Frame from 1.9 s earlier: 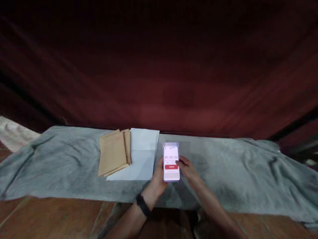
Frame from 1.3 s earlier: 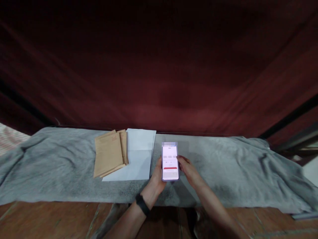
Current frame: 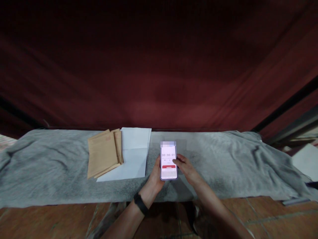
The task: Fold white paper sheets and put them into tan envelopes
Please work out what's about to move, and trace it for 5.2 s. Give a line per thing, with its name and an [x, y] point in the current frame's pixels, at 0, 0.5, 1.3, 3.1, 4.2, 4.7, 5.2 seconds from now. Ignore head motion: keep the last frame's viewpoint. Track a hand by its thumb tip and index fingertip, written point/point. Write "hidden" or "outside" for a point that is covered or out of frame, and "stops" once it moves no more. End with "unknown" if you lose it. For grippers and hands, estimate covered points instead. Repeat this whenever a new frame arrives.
smartphone: [168, 161] [170, 160] hidden [220, 154] stops
white paper sheet: [131, 151] [131, 151] [132, 151] [150, 159] [174, 157] stops
left hand: [163, 157]/[170, 156] [164, 156]/[169, 157] [149, 156]/[146, 150] [164, 166]/[164, 171] [172, 167]/[169, 156] [169, 169]/[166, 156] [172, 159]/[170, 149]
right hand: [172, 160]/[171, 159] [177, 153]/[172, 157] unknown

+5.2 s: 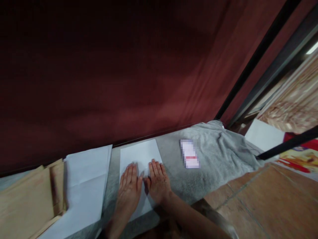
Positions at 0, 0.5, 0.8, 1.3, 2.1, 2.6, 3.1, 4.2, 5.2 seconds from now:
left hand: [139, 179]/[135, 166] [141, 174]/[141, 161] [146, 179]/[144, 165] [147, 185]/[143, 171] [148, 186]/[144, 174] [144, 190]/[142, 175] [130, 193]/[124, 180] [131, 162]/[127, 153] [136, 192]/[127, 178]
right hand: [145, 179]/[149, 163] [144, 167]/[144, 158] [144, 166]/[143, 157] [146, 174]/[146, 161] [152, 191]/[153, 174] [145, 186]/[146, 170] [154, 182]/[155, 167] [148, 154]/[152, 144] [150, 181]/[151, 166]

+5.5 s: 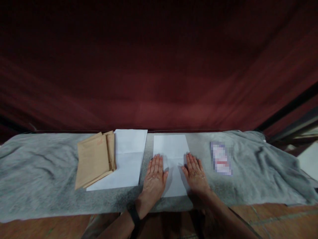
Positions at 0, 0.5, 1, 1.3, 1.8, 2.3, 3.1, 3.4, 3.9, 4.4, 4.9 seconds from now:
left hand: [166, 173]/[163, 158] [163, 174]/[160, 160] [170, 158]/[173, 147] [167, 151]/[168, 142] [164, 146]/[162, 138] [160, 151]/[155, 143] [173, 181]/[168, 164] [168, 182]/[162, 165] [174, 187]/[175, 172] [173, 185]/[172, 170] [173, 184]/[171, 169]
right hand: [182, 169]/[186, 155] [183, 171]/[184, 158] [171, 154]/[169, 146] [170, 149]/[170, 142] [171, 143]/[172, 137] [183, 146]/[187, 139] [183, 170]/[183, 157] [187, 171]/[189, 158] [177, 182]/[177, 166] [177, 179]/[178, 166] [180, 176]/[181, 164]

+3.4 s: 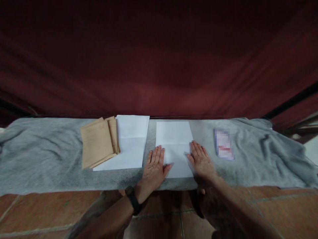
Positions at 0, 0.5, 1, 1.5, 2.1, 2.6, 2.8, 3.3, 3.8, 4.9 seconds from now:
left hand: [169, 165]/[164, 149] [175, 170]/[176, 156] [175, 168]/[173, 155] [175, 167]/[172, 154] [174, 168]/[173, 155] [171, 167]/[169, 154] [170, 165]/[169, 153] [166, 166]/[162, 153] [173, 164]/[173, 151] [170, 160]/[166, 149]
right hand: [188, 156]/[192, 143] [178, 165]/[178, 151] [179, 163]/[179, 151] [181, 160]/[182, 149] [182, 161]/[183, 150] [188, 162]/[190, 152] [178, 162]/[177, 151] [190, 164]/[191, 153] [176, 161]/[175, 152] [182, 161]/[184, 149]

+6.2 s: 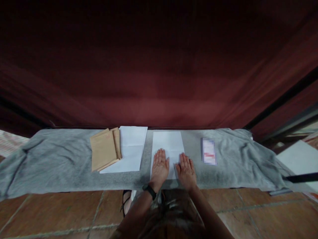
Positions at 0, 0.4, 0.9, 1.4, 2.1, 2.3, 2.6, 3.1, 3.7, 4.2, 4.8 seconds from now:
left hand: [167, 160]/[164, 151] [168, 149]/[167, 141] [164, 141]/[162, 135] [163, 140]/[160, 134] [170, 161]/[168, 151] [173, 178]/[169, 164] [173, 183]/[171, 168] [174, 183]/[172, 168] [167, 180]/[162, 166] [159, 179]/[156, 166] [166, 173]/[165, 160]
right hand: [178, 166]/[181, 156] [172, 148]/[171, 142] [169, 141]/[168, 135] [178, 141]/[181, 136] [171, 168]/[170, 158] [172, 169]/[169, 159] [176, 171]/[175, 160] [181, 174]/[184, 162] [177, 179]/[179, 166] [184, 179]/[187, 167] [171, 173]/[171, 162]

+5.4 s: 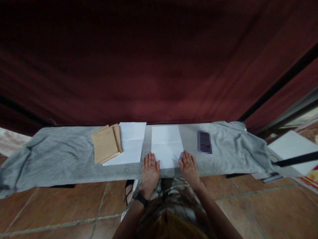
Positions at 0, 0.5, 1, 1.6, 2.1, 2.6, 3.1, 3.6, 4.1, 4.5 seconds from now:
left hand: [158, 163]/[154, 154] [166, 156]/[166, 147] [161, 154]/[157, 146] [156, 158]/[154, 150] [152, 159]/[153, 152] [161, 159]/[159, 151] [163, 160]/[160, 150] [165, 149]/[164, 140] [161, 143]/[157, 137] [160, 144]/[156, 137]
right hand: [180, 162]/[182, 153] [168, 153]/[167, 147] [174, 151]/[177, 144] [184, 155]/[184, 149] [186, 158]/[184, 152] [183, 157]/[184, 151] [175, 160]/[176, 151] [171, 147]/[171, 140] [173, 144]/[174, 137] [167, 139]/[168, 133]

